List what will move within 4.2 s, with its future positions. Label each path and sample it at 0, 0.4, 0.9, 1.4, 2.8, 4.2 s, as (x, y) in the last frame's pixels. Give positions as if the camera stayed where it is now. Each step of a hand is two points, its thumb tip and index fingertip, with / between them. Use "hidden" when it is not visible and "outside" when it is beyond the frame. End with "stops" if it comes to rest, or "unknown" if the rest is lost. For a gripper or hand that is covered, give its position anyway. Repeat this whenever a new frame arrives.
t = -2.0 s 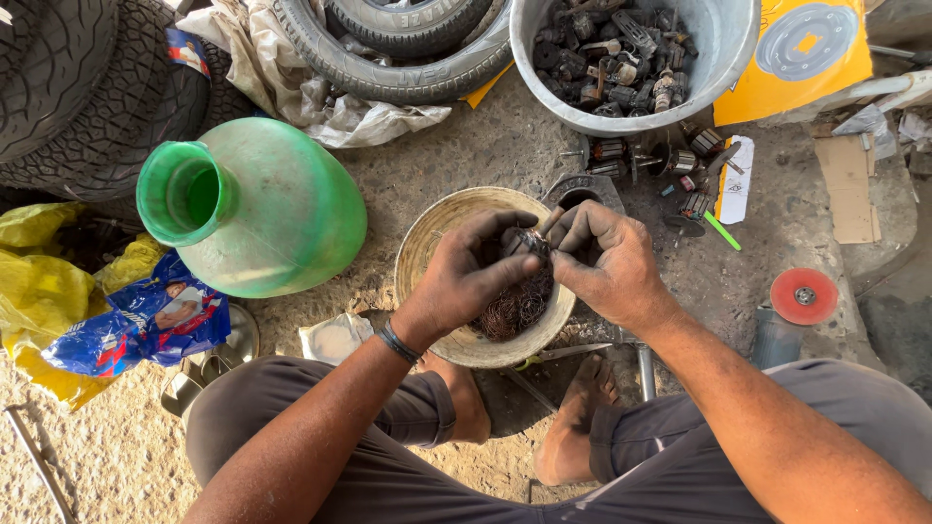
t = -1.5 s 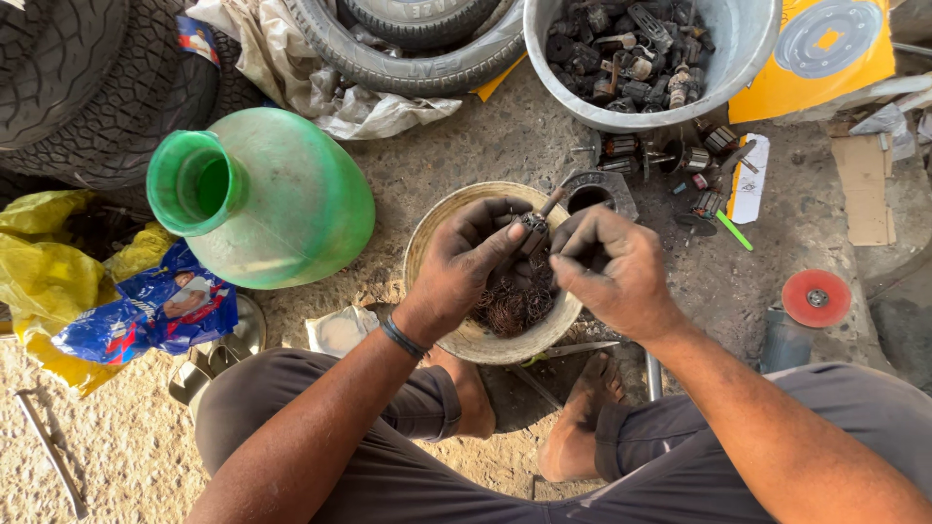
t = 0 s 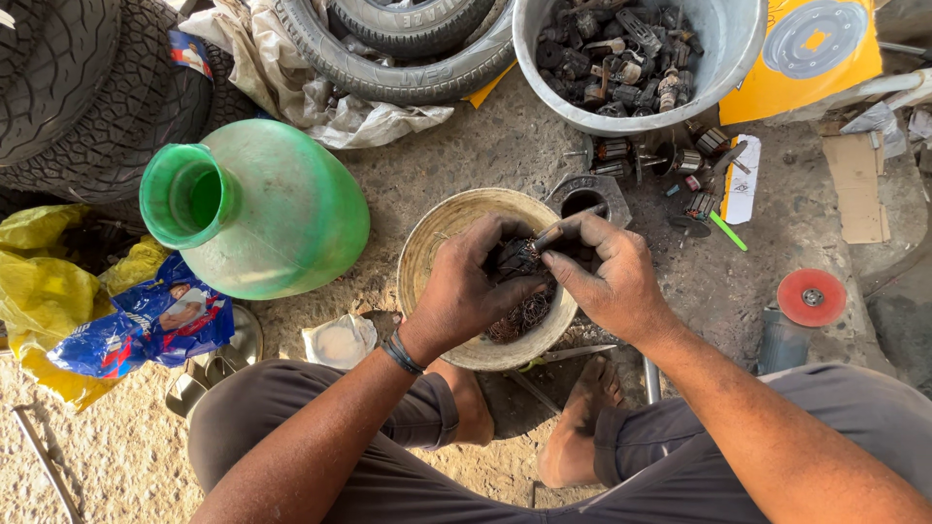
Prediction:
small motor armature: (523, 255) (526, 254) (527, 255) hidden (478, 179) (526, 219)
scissors with yellow-green handles: (561, 354) (561, 354) (561, 354) hidden (790, 156) (752, 239)
left hand: (544, 290)/(528, 234) (522, 275)/(534, 234) (516, 278)/(533, 231) (565, 164)/(564, 147) (478, 182)/(474, 146) (535, 246)/(543, 174)
right hand: (550, 259)/(546, 243) (547, 257)/(549, 242) (547, 250)/(551, 239) (607, 326)/(600, 317) (742, 199)/(746, 182) (661, 246)/(649, 225)

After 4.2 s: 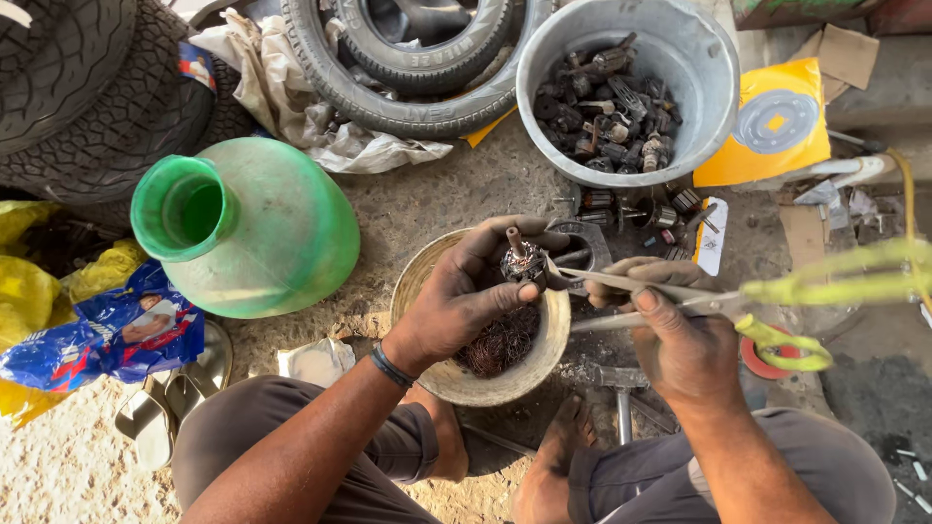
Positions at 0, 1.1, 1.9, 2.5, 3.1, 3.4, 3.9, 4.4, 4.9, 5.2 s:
small motor armature: (523, 263) (538, 268) (538, 277) (535, 275) (540, 270) (537, 276) (537, 275) (537, 287) stops
scissors with yellow-green handles: (732, 303) (725, 322) (718, 315) (705, 310) (710, 299) (709, 298) (711, 302) (716, 309) stops
left hand: (531, 291)/(541, 223) (512, 262)/(544, 246) (516, 263)/(538, 259) (497, 243)/(538, 261) (524, 272)/(529, 254) (510, 259)/(530, 263) (540, 303)/(535, 244) (547, 321)/(547, 261) (548, 331)/(559, 267) (548, 332)/(557, 268)

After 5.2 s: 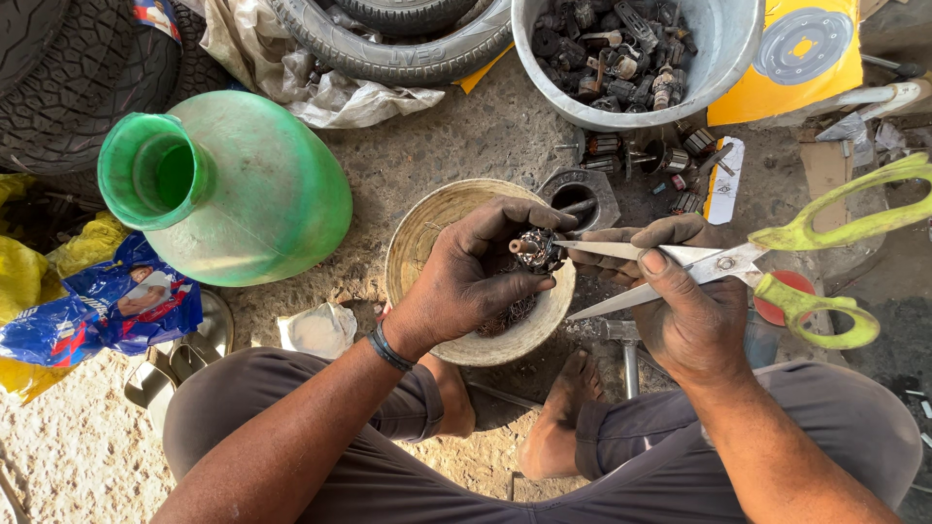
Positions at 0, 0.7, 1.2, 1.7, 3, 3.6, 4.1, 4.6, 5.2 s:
small motor armature: (537, 250) (541, 250) (536, 249) (535, 253) (524, 235) (529, 266) (517, 240) (530, 247) (531, 246)
scissors with yellow-green handles: (728, 262) (729, 260) (724, 256) (722, 250) (606, 370) (731, 288) (715, 299) (637, 370) (609, 357)
left hand: (547, 291)/(556, 221) (551, 292)/(552, 221) (554, 290)/(549, 222) (548, 286)/(545, 215) (526, 240)/(546, 226) (552, 308)/(549, 186) (533, 276)/(539, 202) (540, 284)/(550, 205) (552, 279)/(562, 212)
right hand: (648, 259)/(646, 239) (654, 256)/(650, 240) (654, 258)/(648, 241) (637, 253)/(631, 240) (562, 319)/(543, 281) (610, 285)/(591, 271) (623, 261)/(606, 259) (553, 305)/(556, 279) (566, 275)/(552, 254)

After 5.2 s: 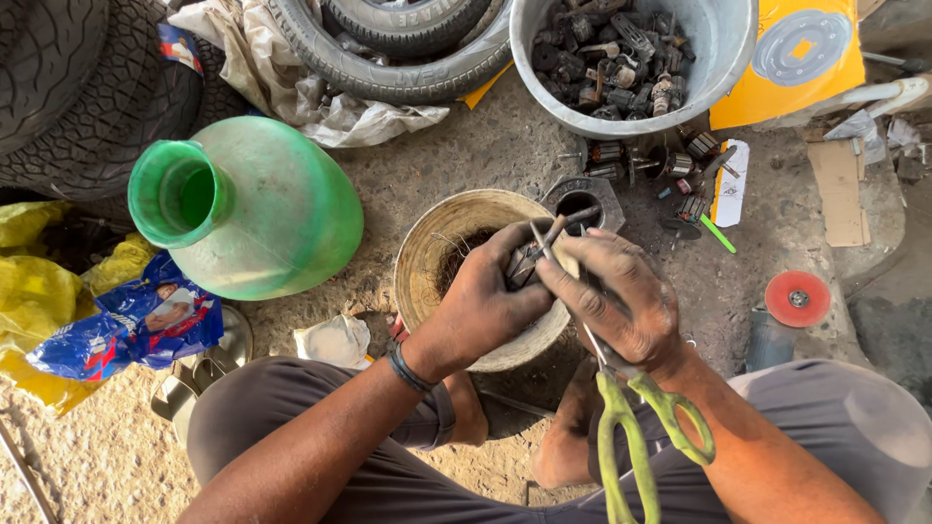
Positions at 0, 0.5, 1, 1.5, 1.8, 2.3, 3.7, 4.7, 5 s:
small motor armature: (529, 259) (543, 240) (459, 213) (458, 214) (466, 217) (464, 218) (447, 198) (483, 208) (507, 248)
scissors with yellow-green handles: (606, 364) (625, 319) (705, 327) (715, 132) (596, 179) (502, 245) (557, 277) (569, 248) (570, 294)
left hand: (550, 290)/(558, 225) (538, 272)/(494, 175) (472, 235)/(447, 188) (480, 240)/(458, 187) (493, 244)/(492, 211) (499, 230)/(485, 206) (467, 221)/(440, 93) (525, 245)/(522, 147) (530, 295)/(552, 212)
right hand: (563, 286)/(546, 266) (567, 260)/(564, 239) (624, 271)/(617, 260) (674, 179)/(670, 158) (606, 210)/(583, 203) (522, 296)/(526, 254) (557, 348)/(553, 296) (574, 258)/(602, 238) (544, 340)/(558, 297)

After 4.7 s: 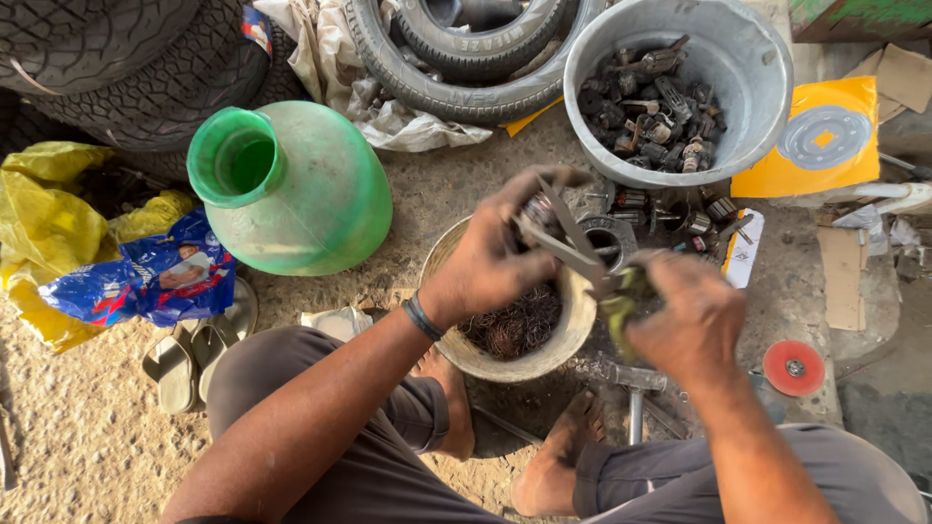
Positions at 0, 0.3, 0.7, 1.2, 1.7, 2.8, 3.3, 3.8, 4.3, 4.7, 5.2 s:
small motor armature: (536, 221) (553, 261) (546, 245) (537, 226) (533, 238) (515, 240) (503, 246) (523, 253) (529, 260) (516, 232) (503, 226)
scissors with yellow-green handles: (597, 277) (594, 319) (870, 288) (635, 295) (607, 302) hidden (617, 281) stops
left hand: (568, 262)/(584, 172) (568, 309)/(601, 235) (526, 282)/(564, 252) (531, 200)/(567, 200) (518, 209)/(560, 207) (496, 208)/(540, 208) (492, 218)/(541, 206) (507, 247)/(559, 218) (524, 254)/(559, 224) (535, 240)/(528, 209) (516, 216)/(512, 214)
right hand: (602, 286)/(633, 272) (565, 358)/(584, 320) (651, 304)/(629, 289) (623, 324)/(660, 293) (602, 304)/(608, 276) (600, 272)/(604, 273) (707, 235)/(720, 239) (569, 278)/(570, 264) (575, 265)/(579, 268) (583, 293)/(593, 301) (683, 235)/(687, 234)

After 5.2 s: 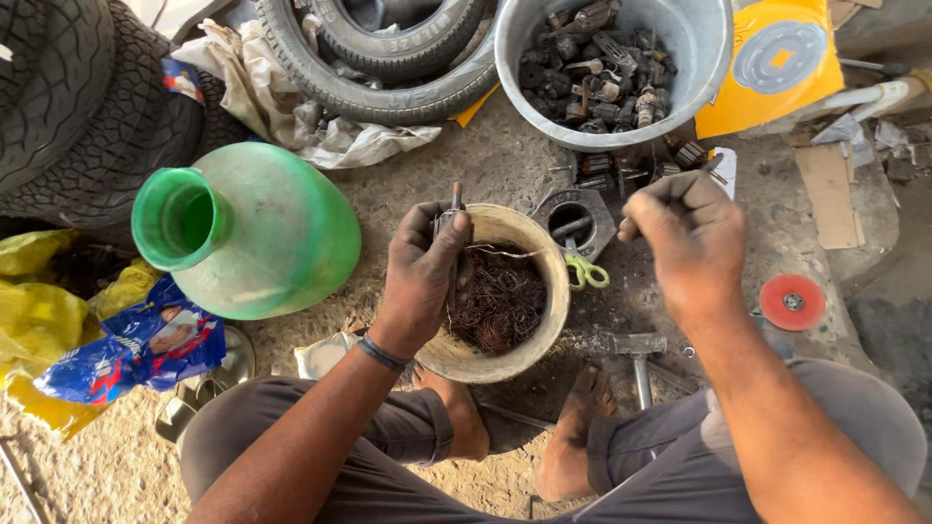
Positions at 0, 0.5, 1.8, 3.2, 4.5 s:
small motor armature: (453, 229) (496, 246) (513, 259) (477, 255) (502, 261)
strand of copper wire: (510, 253) (521, 273) hidden hidden hidden
left hand: (461, 217)/(462, 213) (510, 250)/(500, 228) (519, 266)/(520, 239) (459, 214)/(502, 222) (493, 239)/(517, 221)
right hand: (634, 202)/(638, 199) (534, 281)/(540, 267) (585, 225)/(587, 225) (523, 290)/(529, 284) (584, 257)/(591, 209)

